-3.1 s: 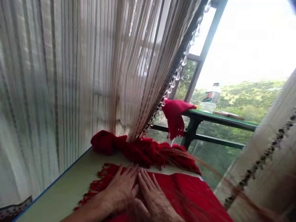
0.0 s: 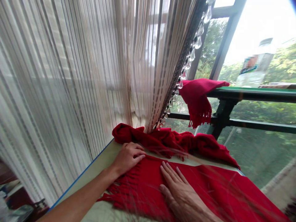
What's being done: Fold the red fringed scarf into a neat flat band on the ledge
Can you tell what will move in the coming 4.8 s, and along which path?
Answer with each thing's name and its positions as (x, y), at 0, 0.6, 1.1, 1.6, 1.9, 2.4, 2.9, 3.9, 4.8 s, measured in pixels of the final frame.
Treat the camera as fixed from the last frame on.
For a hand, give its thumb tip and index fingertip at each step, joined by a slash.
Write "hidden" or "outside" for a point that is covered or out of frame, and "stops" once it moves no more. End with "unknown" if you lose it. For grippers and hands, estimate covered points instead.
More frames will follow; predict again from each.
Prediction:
red fringed scarf: (192, 190) (194, 191) (195, 191) (194, 191) (191, 190) (182, 192) (181, 191) (177, 188) (161, 178)
left hand: (145, 156)/(146, 156) (147, 157)/(143, 160) (139, 149)/(137, 152) (127, 155)/(122, 157) (115, 164)/(125, 149) (106, 173)/(118, 156) (129, 176)/(133, 160) (98, 164)/(103, 156) (77, 201)/(77, 211)
right hand: (160, 186)/(159, 167) (157, 186)/(158, 165) (157, 191)/(160, 163) (156, 191)/(158, 165) (161, 189)/(159, 165) (141, 185)/(143, 165) (140, 191)/(143, 168) (133, 179)/(138, 160) (130, 189)/(129, 170)

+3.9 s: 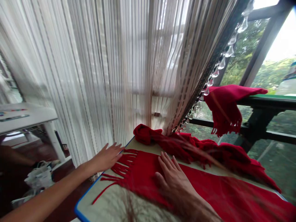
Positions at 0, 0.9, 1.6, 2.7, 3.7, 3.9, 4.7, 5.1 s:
red fringed scarf: (199, 192) (182, 179) (182, 179) (184, 181) stops
left hand: (124, 156)/(127, 150) (114, 180)/(113, 189) (114, 166)/(112, 176) (121, 162)/(121, 170) (126, 160)/(125, 167) (121, 156)/(120, 162) (130, 157)/(131, 160) (132, 154)/(133, 157)
right hand: (155, 174)/(158, 159) (151, 183)/(150, 166) (152, 183)/(151, 167) unknown

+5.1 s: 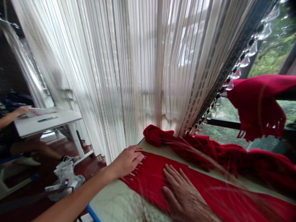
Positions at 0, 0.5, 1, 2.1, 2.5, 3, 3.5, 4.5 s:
red fringed scarf: (203, 191) (204, 192) (205, 192) (207, 197) (206, 195) (205, 196) (205, 192) (204, 193)
left hand: (141, 155)/(142, 158) (141, 148)/(142, 154) (144, 146)/(143, 154) (142, 150)/(142, 151) (142, 151)/(144, 150) (132, 149)/(132, 150) (134, 152)/(134, 154) (132, 164)/(132, 164)

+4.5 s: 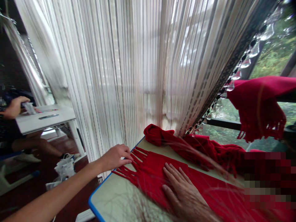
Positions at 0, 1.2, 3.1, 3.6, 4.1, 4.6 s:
red fringed scarf: (203, 191) (204, 193) (205, 197) (205, 194) (210, 198) (209, 198)
left hand: (132, 162)/(133, 162) (127, 181)/(145, 146) (154, 164)/(158, 154) (141, 155)/(141, 148) (139, 173)/(136, 182) (137, 167)/(135, 174)

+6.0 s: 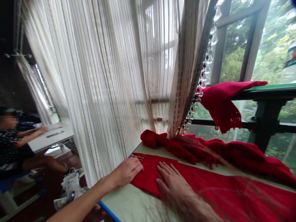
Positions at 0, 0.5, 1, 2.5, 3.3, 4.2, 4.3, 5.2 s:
red fringed scarf: (194, 186) (195, 186) (195, 186) (195, 186) (195, 186) (199, 189) (199, 190) (196, 185)
left hand: (140, 164)/(139, 170) (143, 160)/(141, 166) (144, 158)/(141, 164) (148, 154)/(146, 157) (133, 152)/(132, 152) (134, 185)/(139, 184) (134, 184)/(138, 185) (131, 180)/(136, 181)

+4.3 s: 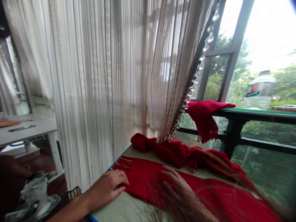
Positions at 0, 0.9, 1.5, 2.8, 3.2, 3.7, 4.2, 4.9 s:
left hand: (123, 188)/(127, 189) (120, 184)/(125, 184) (143, 166)/(145, 158) (158, 180)/(157, 163) (151, 183)/(156, 173) (150, 181)/(153, 166) (148, 188)/(152, 165) (142, 191)/(146, 169)
right hand: (165, 182)/(160, 174) (159, 192)/(155, 182) (169, 181)/(165, 171) (165, 180)/(163, 168) (155, 175)/(155, 164) (153, 170)/(151, 161) (152, 193)/(154, 168) (157, 179)/(159, 166)

